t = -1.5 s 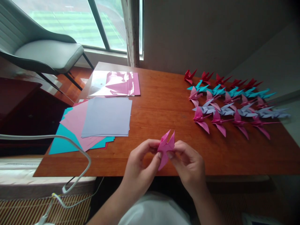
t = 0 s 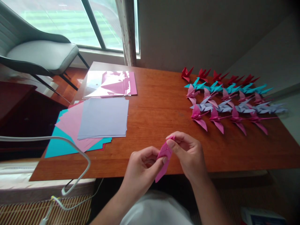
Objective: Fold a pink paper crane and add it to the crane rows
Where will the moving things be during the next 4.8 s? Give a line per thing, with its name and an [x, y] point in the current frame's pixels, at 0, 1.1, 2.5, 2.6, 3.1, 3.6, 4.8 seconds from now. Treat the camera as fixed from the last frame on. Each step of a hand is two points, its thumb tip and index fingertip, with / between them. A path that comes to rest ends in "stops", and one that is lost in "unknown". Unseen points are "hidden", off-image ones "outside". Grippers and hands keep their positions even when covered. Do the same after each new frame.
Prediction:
pink paper crane: [164, 157] [167, 157] [160, 152] [162, 150] [179, 134] [160, 167] [167, 147]
left hand: [168, 159]/[165, 163] [173, 161]/[168, 166] [168, 156]/[168, 159] [171, 158]/[172, 165] [177, 174]/[172, 185] [154, 153]/[152, 157] [167, 155]/[167, 162]
right hand: [166, 142]/[167, 141] [172, 132]/[169, 140] [156, 140]/[162, 151] [160, 136]/[166, 147] [183, 122]/[180, 133] [151, 167]/[156, 161] [172, 139]/[174, 138]

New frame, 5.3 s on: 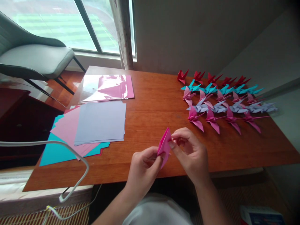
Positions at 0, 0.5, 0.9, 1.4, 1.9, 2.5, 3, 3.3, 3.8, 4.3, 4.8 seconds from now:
pink paper crane: [165, 147] [165, 145] [164, 146] [160, 147] [160, 144] [160, 144] [162, 145] [162, 145] [162, 147] [162, 145] [166, 153]
left hand: [167, 155]/[168, 159] [165, 154]/[169, 152] [164, 152]/[170, 153] [164, 150]/[168, 150] [163, 147]/[169, 145] [163, 147]/[167, 149] [161, 148]/[165, 150] [163, 147]/[166, 148] [163, 148]/[165, 153] [163, 146]/[163, 152] [169, 159]/[166, 166]
right hand: [170, 142]/[171, 141] [168, 145]/[169, 142] [169, 148]/[169, 149] [167, 161]/[158, 164] [175, 144]/[169, 140] [164, 143]/[163, 143] [164, 147]/[162, 149] [164, 148]/[163, 148] [163, 149]/[162, 152] [163, 147]/[164, 151] [166, 155]/[162, 156]

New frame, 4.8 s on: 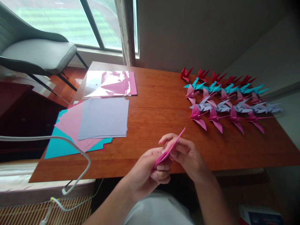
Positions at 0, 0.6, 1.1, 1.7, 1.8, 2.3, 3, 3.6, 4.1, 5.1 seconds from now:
pink paper crane: [169, 150] [169, 143] [167, 150] [167, 158] [168, 157] [164, 150] [165, 147] [166, 147] [166, 152] [163, 152]
left hand: [172, 155]/[168, 162] [172, 152]/[176, 150] [169, 148]/[174, 153] [166, 148]/[170, 154] [169, 150]/[174, 150] [167, 147]/[170, 143] [169, 147]/[171, 146] [174, 155]/[170, 151] [166, 147]/[165, 147] [163, 145]/[163, 150]
right hand: [169, 151]/[164, 152] [167, 145]/[164, 144] [165, 146]/[160, 143] [171, 152]/[157, 145] [171, 151]/[159, 144] [166, 147]/[163, 143] [169, 141]/[165, 139] [169, 141]/[167, 138] [166, 144]/[165, 146] [166, 146]/[166, 150]

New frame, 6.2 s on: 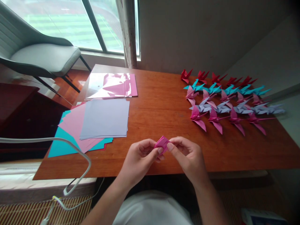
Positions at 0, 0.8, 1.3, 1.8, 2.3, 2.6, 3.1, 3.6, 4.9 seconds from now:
pink paper crane: [162, 144] [164, 138] [159, 138] [160, 136] [164, 136] [164, 138] [166, 141] [168, 146] [165, 142]
left hand: [167, 148]/[164, 152] [160, 142]/[159, 135] [160, 139]/[159, 142] [162, 140]/[163, 138] [166, 144]/[162, 141] [163, 142]/[162, 142] [168, 147]/[167, 147] [168, 154]/[169, 154] [173, 152]/[171, 153]
right hand: [169, 143]/[167, 146] [173, 140]/[169, 143] [168, 145]/[167, 131] [170, 145]/[165, 143] [171, 141]/[170, 142] [165, 148]/[164, 150] [168, 144]/[166, 146] [172, 145]/[171, 146] [166, 141]/[167, 146]

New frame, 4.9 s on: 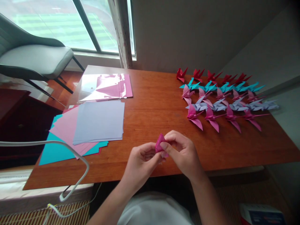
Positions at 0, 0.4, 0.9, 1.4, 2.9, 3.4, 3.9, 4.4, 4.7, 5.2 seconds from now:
pink paper crane: [161, 144] [158, 141] [159, 143] [157, 139] [156, 141] [157, 142] [158, 143] [156, 145] [155, 145] [154, 140]
left hand: [169, 154]/[167, 155] [165, 149]/[165, 157] [160, 147]/[158, 154] [154, 145]/[157, 145] [154, 144]/[156, 145] [155, 148]/[158, 143] [153, 147]/[158, 144] [153, 146]/[155, 145] [152, 146]/[156, 143] [149, 142]/[151, 141]
right hand: [161, 144]/[163, 148] [162, 142]/[162, 149] [162, 144]/[161, 151] [160, 139]/[158, 134] [162, 139]/[163, 136] [156, 144]/[156, 141] [163, 143]/[156, 137] [162, 145]/[154, 136] [161, 146]/[152, 137] [161, 142]/[157, 141]

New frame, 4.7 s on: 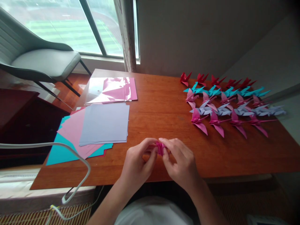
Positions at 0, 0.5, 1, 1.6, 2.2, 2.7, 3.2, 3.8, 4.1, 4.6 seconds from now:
pink paper crane: [160, 148] [159, 144] [159, 139] [157, 139] [156, 141] [156, 141] [157, 145] [162, 149] [163, 157] [163, 146]
left hand: [157, 149]/[161, 147] [154, 146]/[156, 144] [153, 144]/[155, 139] [153, 141]/[157, 138] [151, 144]/[155, 143] [150, 142]/[153, 144] [155, 145]/[155, 153] [154, 148]/[153, 159] [156, 154]/[149, 166] [157, 146]/[155, 155]
right hand: [166, 150]/[158, 141] [166, 146]/[162, 144] [165, 141]/[160, 141] [161, 141]/[158, 136] [161, 141]/[157, 140] [164, 142]/[159, 141] [162, 145]/[159, 148] [173, 145]/[171, 153] [173, 151]/[172, 157] [175, 144]/[173, 145]

